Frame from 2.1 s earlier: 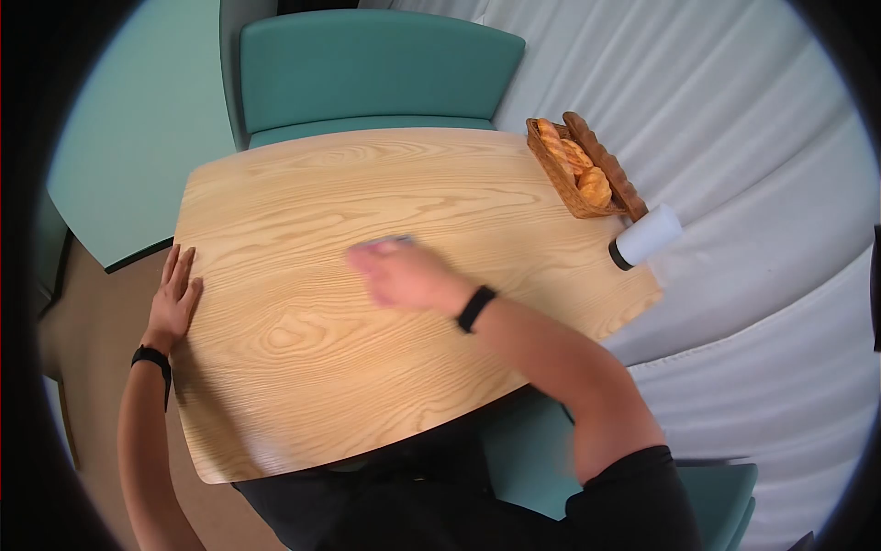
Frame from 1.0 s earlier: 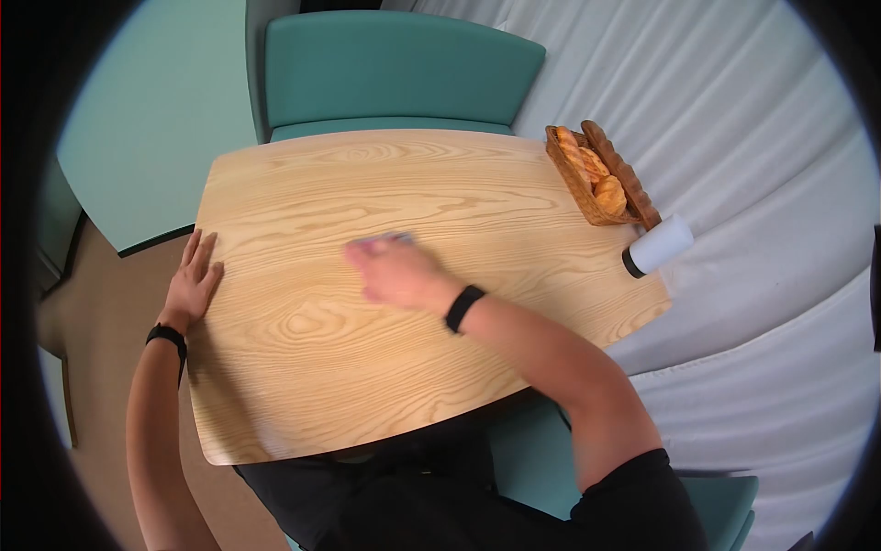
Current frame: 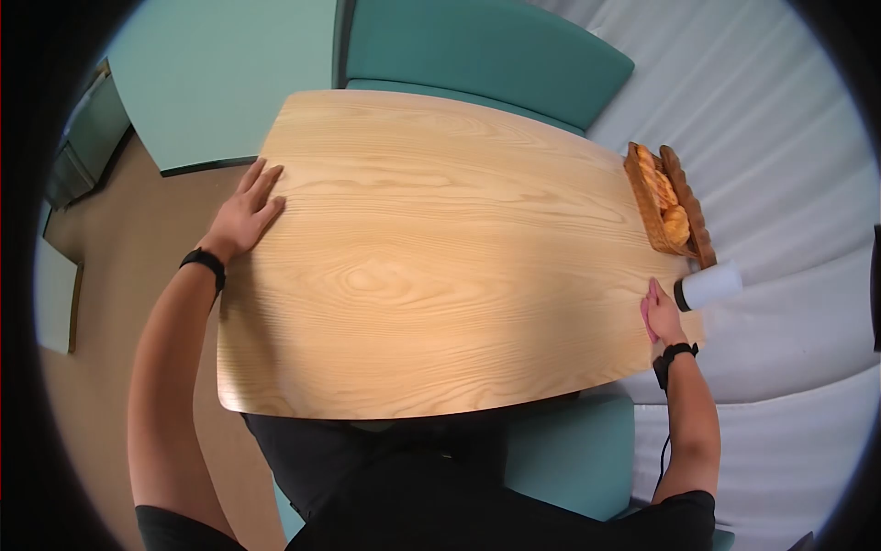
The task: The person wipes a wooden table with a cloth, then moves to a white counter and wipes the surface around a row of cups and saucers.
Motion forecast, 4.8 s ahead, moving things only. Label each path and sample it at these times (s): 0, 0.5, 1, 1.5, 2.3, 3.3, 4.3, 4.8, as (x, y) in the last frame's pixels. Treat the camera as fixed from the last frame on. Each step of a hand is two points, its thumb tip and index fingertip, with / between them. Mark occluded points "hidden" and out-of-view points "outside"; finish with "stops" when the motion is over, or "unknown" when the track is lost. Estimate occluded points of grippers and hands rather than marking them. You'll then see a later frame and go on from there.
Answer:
folded pink and grey cloth: (650, 310) (337, 324) (635, 334) (621, 290) (610, 200) (418, 216) (310, 258) (643, 330)
right hand: (650, 294)/(649, 280) (344, 370)/(314, 324) (635, 327)/(634, 303) (619, 277)/(619, 255) (601, 182)/(600, 179) (412, 226)/(396, 196) (300, 296)/(289, 249) (645, 317)/(647, 298)

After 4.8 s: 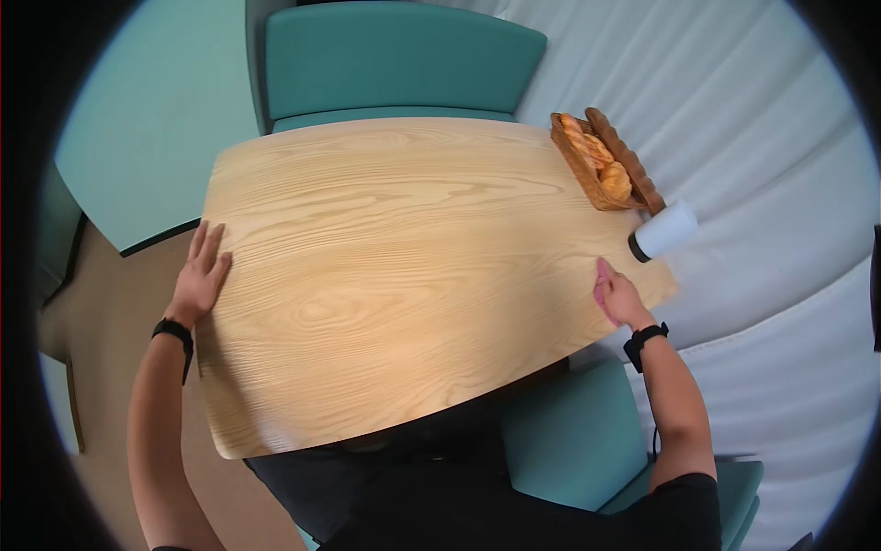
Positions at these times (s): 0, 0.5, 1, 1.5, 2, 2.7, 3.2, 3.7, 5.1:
folded pink and grey cloth: (604, 291) (610, 273) (493, 282) (643, 290) (598, 310) (275, 291) (143, 335) (98, 309) hidden
left hand: (224, 256)/(218, 226) (225, 256)/(218, 226) (226, 254)/(219, 226) (226, 255)/(218, 228) (226, 257)/(215, 230) (178, 339)/(173, 306) unknown
right hand: (602, 277)/(601, 258) (608, 259)/(603, 243) (496, 290)/(480, 262) (638, 273)/(630, 271) (598, 309)/(590, 285) (270, 297)/(263, 265) (132, 338)/(136, 323) (94, 276)/(99, 282) unknown

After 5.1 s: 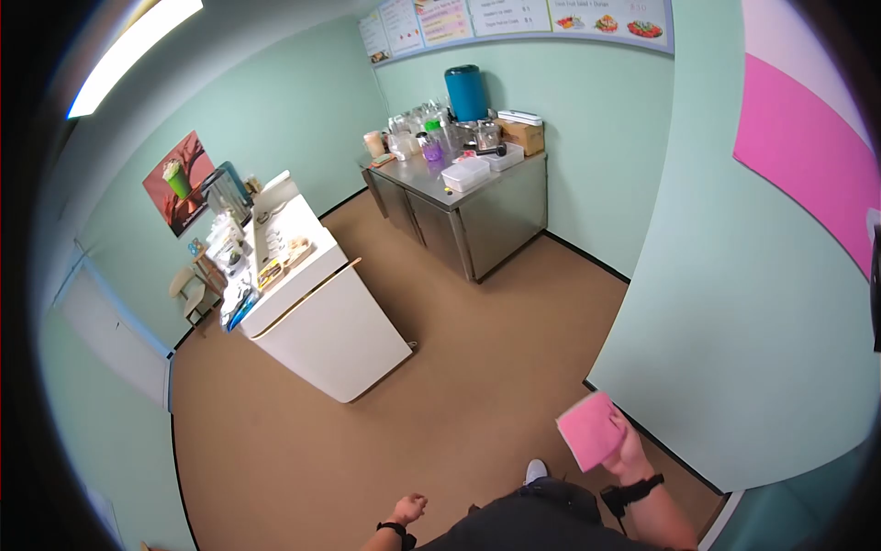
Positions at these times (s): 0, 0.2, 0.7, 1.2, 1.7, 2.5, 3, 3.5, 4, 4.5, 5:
folded pink and grey cloth: (589, 430) (554, 342) (484, 250) (436, 200) (390, 185) (343, 186) (322, 199) (318, 256) (314, 258) (298, 244) (299, 234)
left hand: (423, 498)/(423, 498) (413, 459)/(415, 460) (400, 352)/(401, 358) (421, 190)/(422, 192) (386, 182)/(385, 187) (337, 184)/(336, 189) (317, 199)/(317, 205) (315, 256)/(309, 263) (316, 256)/(307, 265) (305, 234)/(296, 242) (300, 232)/(291, 240)
right hand: (609, 417)/(597, 401) (572, 329)/(556, 319) (496, 237)/(489, 236) (442, 190)/(436, 192) (392, 171)/(387, 176) (347, 181)/(345, 182) (318, 196)/(314, 199) (318, 216)/(317, 217) (304, 221)/(306, 216) (304, 220)/(306, 214) (301, 210)/(301, 206)

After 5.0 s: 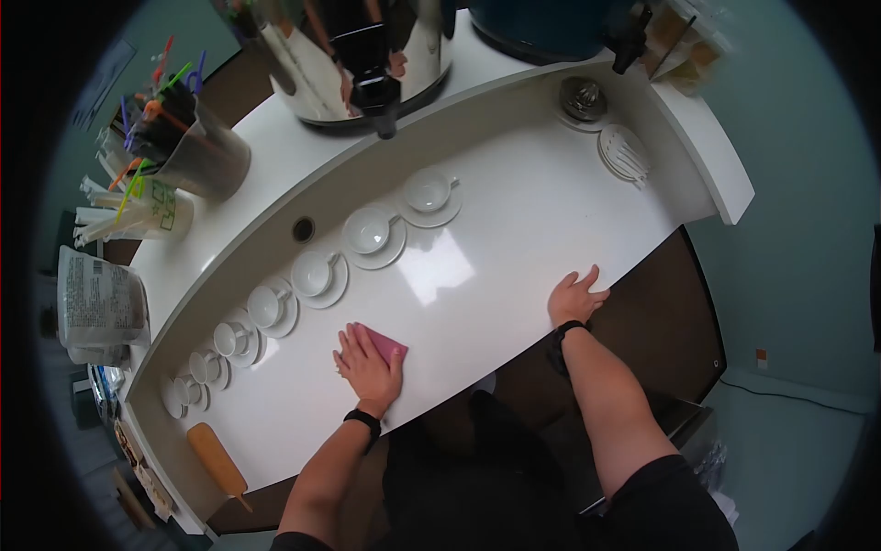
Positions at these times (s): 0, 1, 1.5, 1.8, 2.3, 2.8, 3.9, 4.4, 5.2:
folded pink and grey cloth: (376, 353) (539, 211) (547, 169) (565, 234) (574, 195) (527, 247) (536, 214) stops
left hand: (396, 349)/(357, 325) (572, 220)/(555, 176) (579, 179)/(562, 141) (591, 245)/(585, 199) (604, 210)/(596, 174) (560, 261)/(561, 224) (571, 222)/(565, 190) stops
right hand: (577, 274)/(602, 267) (616, 246)/(635, 240) stops

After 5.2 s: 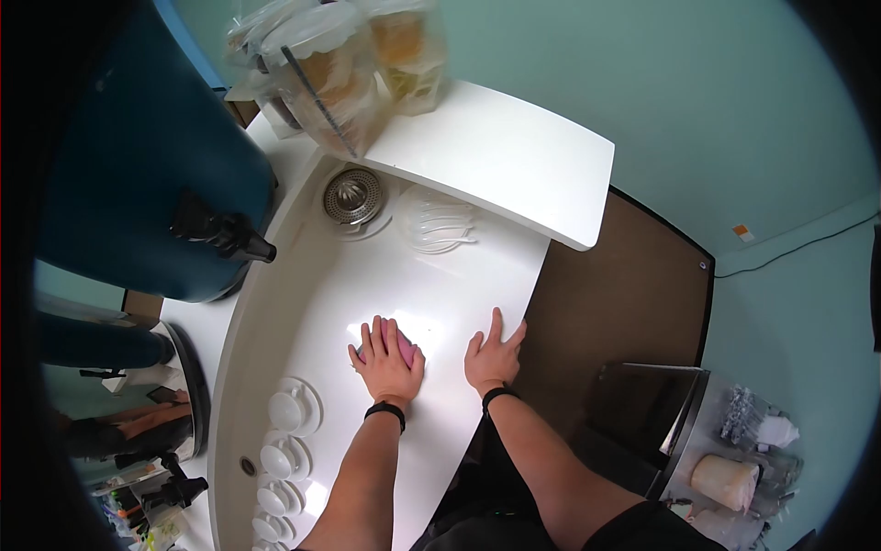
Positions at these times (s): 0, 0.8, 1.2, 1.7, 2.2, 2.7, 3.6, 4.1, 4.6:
folded pink and grey cloth: (390, 346) (395, 346) (396, 355) (396, 355) (371, 358) (544, 301) (564, 155) (568, 137) (547, 180)
left hand: (414, 352)/(389, 321) (421, 355)/(387, 324) (379, 457)/(346, 451) (338, 483)/(318, 497) stops
right hand: (480, 335)/(499, 310) (480, 334)/(500, 308) (476, 333)/(496, 308) (479, 337)/(499, 306) (368, 385)/(354, 364) (540, 310)/(548, 298) (554, 155)/(565, 145) (562, 135)/(576, 124) (541, 191)/(555, 167)

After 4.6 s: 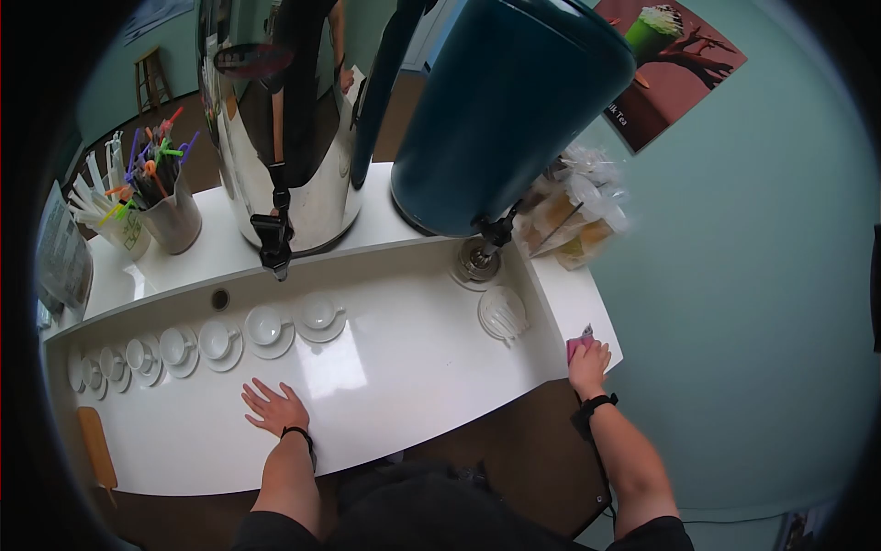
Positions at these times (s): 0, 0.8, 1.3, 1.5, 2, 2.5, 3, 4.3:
folded pink and grey cloth: (581, 347) (579, 345) (579, 345) (578, 344) (567, 327) (541, 286) (603, 356) (603, 349)
right hand: (581, 347)/(593, 344) (580, 346)/(593, 341) (581, 345)/(593, 342) (580, 346)/(593, 343) (566, 326)/(574, 322) (542, 282)/(552, 281) (607, 348)/(610, 353) (610, 338)/(611, 350)

